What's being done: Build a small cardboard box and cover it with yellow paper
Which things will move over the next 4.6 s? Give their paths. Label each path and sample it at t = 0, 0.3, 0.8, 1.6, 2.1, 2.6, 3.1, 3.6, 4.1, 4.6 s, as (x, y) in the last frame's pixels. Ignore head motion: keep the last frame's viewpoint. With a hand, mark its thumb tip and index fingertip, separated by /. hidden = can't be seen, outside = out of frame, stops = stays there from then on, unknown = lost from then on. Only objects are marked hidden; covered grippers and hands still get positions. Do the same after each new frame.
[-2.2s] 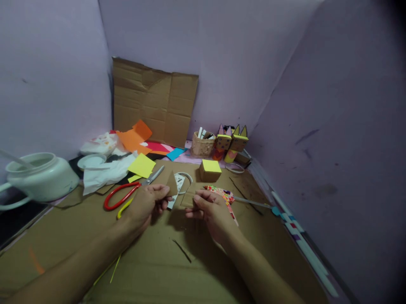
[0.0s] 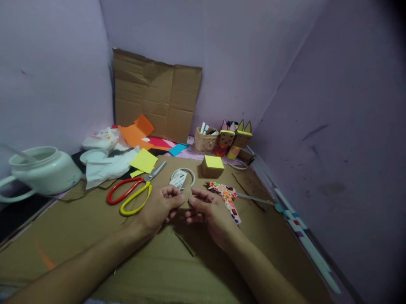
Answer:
left hand: (190, 195)/(179, 200) (186, 192)/(177, 197) (189, 205)/(184, 210) (187, 206)/(184, 212) (188, 207)/(184, 213) (192, 207)/(191, 213) (183, 212)/(183, 217) (181, 204)/(178, 206) (184, 206)/(180, 208) (179, 209)/(179, 213)
right hand: (187, 199)/(189, 191) (188, 195)/(189, 200) (192, 194)/(187, 192) (193, 196)/(191, 200) (193, 195)/(192, 201) (193, 196)/(192, 203) (186, 210)/(187, 205) (186, 202)/(190, 198) (184, 210)/(185, 206) (180, 211)/(177, 203)

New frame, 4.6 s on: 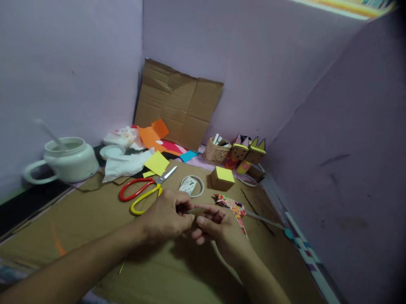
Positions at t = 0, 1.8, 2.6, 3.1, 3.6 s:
red and yellow scissors: (146, 189) (188, 196) (186, 194) (181, 200) (183, 212)
small pointed cardboard piece: (196, 213) (201, 213) (199, 214) (213, 205) (224, 200)
left hand: (192, 217)/(191, 221) (205, 209)/(192, 191) (202, 209)/(194, 194) (190, 200)/(197, 196) (174, 216)/(194, 194)
right hand: (193, 219)/(190, 210) (197, 216)/(199, 220) (196, 216)/(198, 220) (212, 205)/(211, 206) (221, 202)/(218, 198)

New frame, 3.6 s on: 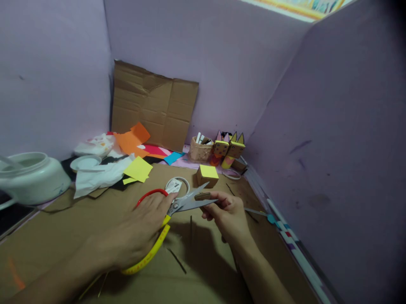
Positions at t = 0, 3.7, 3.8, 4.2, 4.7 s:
red and yellow scissors: (166, 218) (157, 198) (158, 202) (164, 209) (169, 211)
small pointed cardboard piece: (204, 198) (197, 208) (196, 208) (183, 215) (180, 215)
left hand: (157, 223)/(177, 197) (164, 196)/(168, 195) (165, 202)/(174, 196) (179, 218)/(178, 199) (179, 216)/(180, 203)
right hand: (202, 202)/(199, 197) (196, 205)/(196, 208) (196, 205)/(197, 207) (184, 220)/(183, 222) (180, 220)/(180, 208)

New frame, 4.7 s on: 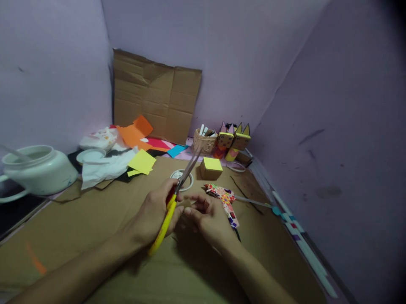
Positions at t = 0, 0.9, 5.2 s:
red and yellow scissors: (173, 201) (157, 186) (156, 195)
small pointed cardboard piece: (184, 205) (186, 207) (201, 192)
left hand: (182, 207)/(183, 194) (176, 196)/(173, 181) (162, 199)/(163, 198)
right hand: (184, 210)/(183, 199) (186, 198)/(185, 209) (201, 192)/(198, 197)

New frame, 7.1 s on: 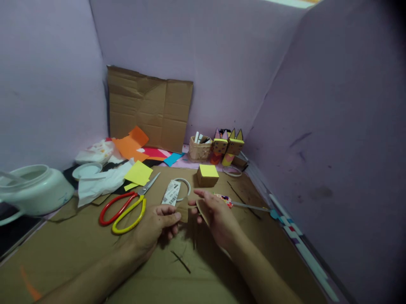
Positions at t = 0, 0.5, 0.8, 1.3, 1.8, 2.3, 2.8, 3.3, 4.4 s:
small pointed cardboard piece: (182, 211) (177, 205) (177, 203) (175, 204) (177, 207) (155, 190) (147, 179) (150, 182) (161, 192)
small pointed cardboard piece: (203, 210) (195, 206) (200, 204) (236, 189) (254, 179) hidden hidden hidden hidden
left hand: (185, 214)/(179, 219) (179, 206)/(175, 212) (179, 206)/(174, 211) (180, 212)/(174, 217) (178, 210)/(174, 217) (158, 194)/(156, 198) (146, 185)/(145, 188) (151, 187)/(149, 191) (163, 196)/(161, 198)
right hand: (200, 191)/(195, 193) (198, 214)/(192, 188) (203, 214)/(198, 185) (234, 188)/(237, 174) (256, 168)/(257, 168) (197, 246)/(198, 215) outside (141, 243)/(137, 243) (167, 204)/(176, 195)

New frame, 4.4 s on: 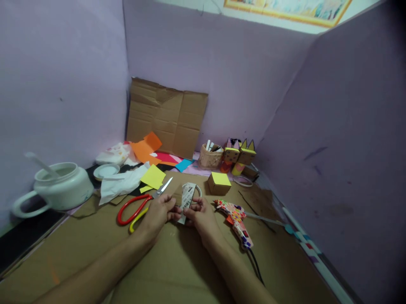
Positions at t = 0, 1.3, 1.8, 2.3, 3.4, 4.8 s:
small pointed cardboard piece: (178, 196) (183, 201) (179, 196) (174, 193) (179, 208) (184, 208)
cardboard strip with white label: (187, 201) (193, 194) (197, 191) (200, 190) (191, 192) (188, 194)
left hand: (179, 200)/(178, 202) (187, 211)/(181, 207) (182, 205)/(175, 202) (176, 202)/(175, 197) (185, 207)/(179, 209) (190, 209)/(185, 208)
right hand: (182, 208)/(190, 200) (197, 195)/(190, 195) (203, 193)/(198, 190) (198, 195)/(202, 188) (185, 208)/(188, 192) (187, 205)/(190, 205)

